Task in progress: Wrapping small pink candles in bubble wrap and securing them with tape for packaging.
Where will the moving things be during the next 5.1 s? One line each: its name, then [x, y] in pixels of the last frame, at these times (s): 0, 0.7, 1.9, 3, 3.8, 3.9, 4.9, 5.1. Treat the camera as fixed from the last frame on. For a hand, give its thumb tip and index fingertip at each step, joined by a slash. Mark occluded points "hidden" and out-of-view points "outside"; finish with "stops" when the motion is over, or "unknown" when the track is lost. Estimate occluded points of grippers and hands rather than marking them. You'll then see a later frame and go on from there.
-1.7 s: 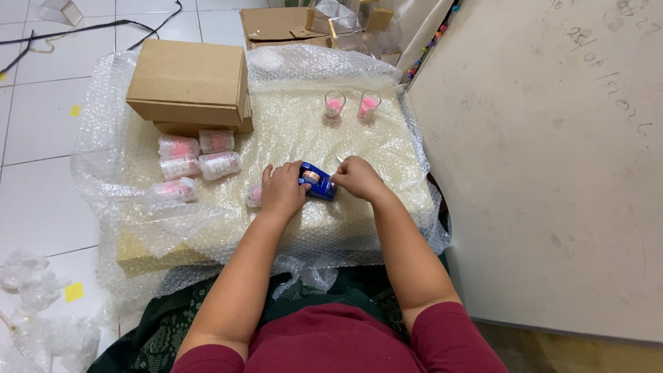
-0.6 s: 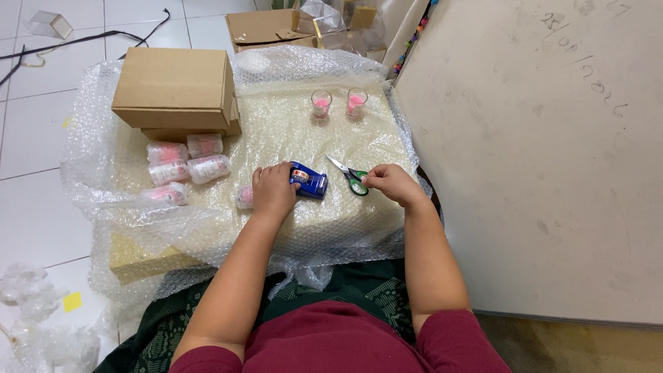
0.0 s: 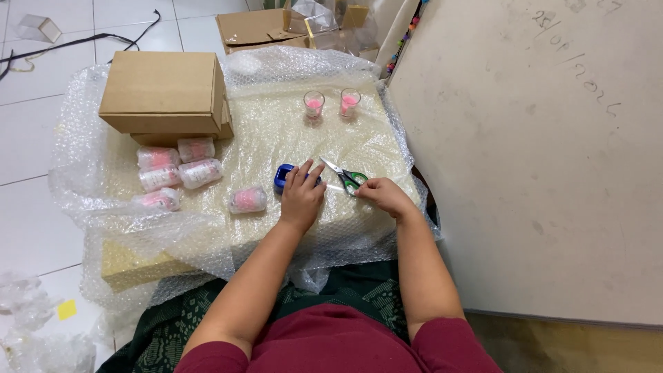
bubble-wrapped pink candle: [248, 200] [248, 200] [278, 203] [275, 209] [278, 205] [277, 205] [279, 215] [280, 219]
left hand: [324, 185]/[323, 185] [334, 199]/[328, 199] [270, 200]/[274, 206] [270, 195]/[267, 195] [287, 221]/[272, 193] [287, 219]/[270, 192] [292, 236]/[275, 204] [277, 229]/[272, 203]
right hand: [358, 195]/[359, 198] [358, 199]/[359, 202] [296, 224]/[298, 226] [284, 223]/[293, 227] [294, 212]/[303, 218] [295, 213]/[304, 221] [287, 226]/[305, 236] [285, 235]/[303, 237]

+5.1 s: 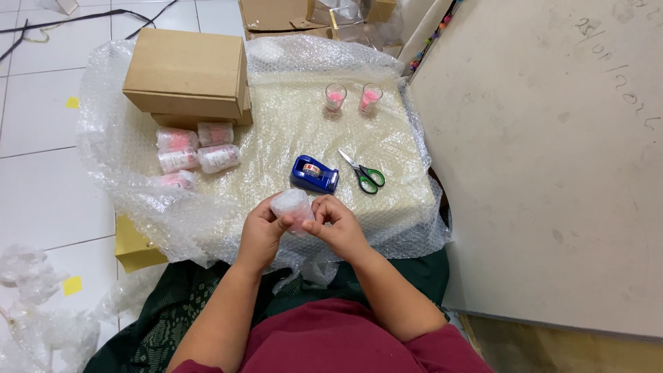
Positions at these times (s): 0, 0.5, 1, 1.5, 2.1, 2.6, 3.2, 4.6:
bubble-wrapped pink candle: [293, 210] [294, 223] [301, 222] [309, 238] [306, 223] [315, 223] [318, 219] [300, 197]
left hand: [294, 220]/[288, 193] [267, 211]/[298, 188] [266, 209]/[309, 194] [321, 288]/[303, 209] [315, 250]/[296, 201] [320, 250]/[301, 208] [321, 239]/[309, 204] [312, 214]/[300, 186]
right hand: [301, 226]/[319, 229] [294, 247]/[318, 208] [290, 260]/[309, 199] [311, 277]/[320, 220] [298, 251]/[318, 219] [334, 243]/[332, 195] [329, 243]/[342, 193] [329, 172]/[334, 175]

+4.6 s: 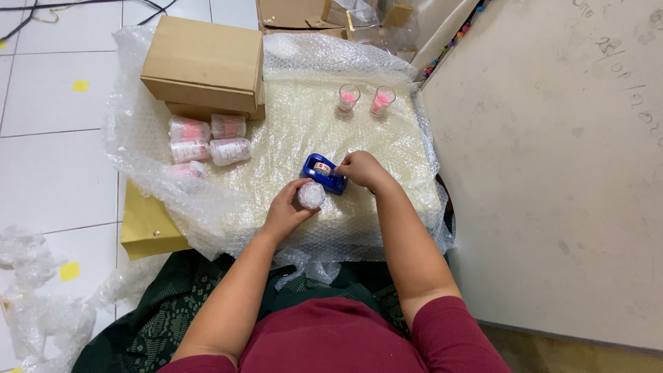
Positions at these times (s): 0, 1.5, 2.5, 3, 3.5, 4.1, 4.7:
bubble-wrapped pink candle: [310, 195] [292, 187] [301, 195] [302, 194] [306, 195] [297, 191] [295, 191]
left hand: [320, 212]/[311, 184] [279, 180]/[284, 173] [305, 198]/[306, 182] [309, 201]/[304, 179] [313, 203]/[307, 184] [305, 196]/[304, 182] [284, 183]/[300, 178]
right hand: [339, 172]/[344, 175] [302, 208]/[334, 172] [318, 202]/[318, 198] [312, 205]/[314, 202] [315, 205]/[332, 191] [300, 199]/[316, 193] [298, 203]/[309, 198]

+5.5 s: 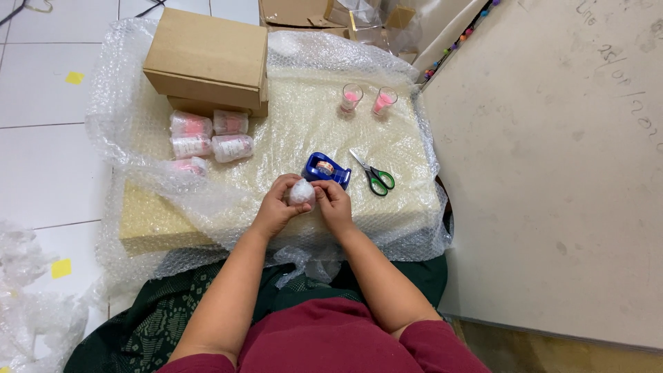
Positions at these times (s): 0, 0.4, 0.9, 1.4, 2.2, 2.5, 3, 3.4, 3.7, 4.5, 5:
right hand: [315, 188]/[311, 185] [340, 175]/[343, 175] [342, 172]/[347, 176] [359, 174]/[356, 174] [360, 179]/[358, 180] [326, 194]/[327, 196] [316, 198]/[317, 201] [318, 203]/[318, 206] [332, 197]/[331, 199] [319, 198]/[318, 202] [314, 201]/[314, 205]

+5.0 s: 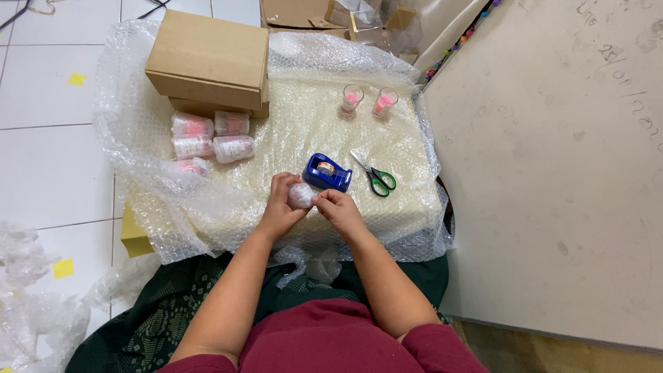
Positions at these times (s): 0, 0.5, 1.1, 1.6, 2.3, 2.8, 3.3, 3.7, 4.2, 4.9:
bubble-wrapped pink candle: [300, 196] [296, 195] [290, 191] [284, 191] [287, 183] [274, 180] [194, 131] [193, 122] stops
left hand: [314, 205]/[300, 183] [316, 209]/[299, 183] [295, 188]/[292, 183] [283, 185]/[282, 179] [302, 194]/[287, 168] [289, 186]/[267, 168] [205, 151]/[195, 119] [209, 152]/[202, 117] [284, 212]/[271, 212] [316, 178]/[303, 156]
right hand: [314, 200]/[315, 205] [306, 203]/[308, 212] [297, 199]/[305, 219] [282, 203]/[300, 208] [295, 194]/[302, 203] [290, 200]/[291, 176] [290, 198]/[290, 176] [290, 198]/[290, 178] [312, 189]/[310, 184] [323, 190]/[334, 164]

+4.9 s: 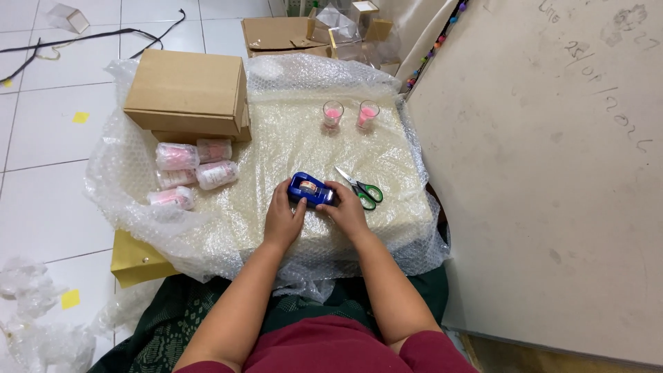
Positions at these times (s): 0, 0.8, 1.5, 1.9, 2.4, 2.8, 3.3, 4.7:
blue tape dispenser: [312, 191] [380, 160] stops
loose piece of bubble wrap: [309, 285] [309, 285] [309, 285] [309, 285] [309, 285] [321, 291] [334, 307] [330, 185]
left hand: [303, 200]/[289, 180] [310, 208]/[306, 195] [320, 245]/[321, 231] [281, 300]/[282, 293] [307, 304]/[310, 302] [302, 291]/[311, 282] [295, 332]/[311, 307] [276, 274]/[286, 262]
right hand: [313, 211]/[322, 184] [375, 174]/[396, 161] [348, 201]/[360, 184] [349, 202]/[360, 187] [350, 202]/[361, 187] [351, 202]/[362, 187] [353, 200]/[363, 185] [381, 200]/[387, 177]

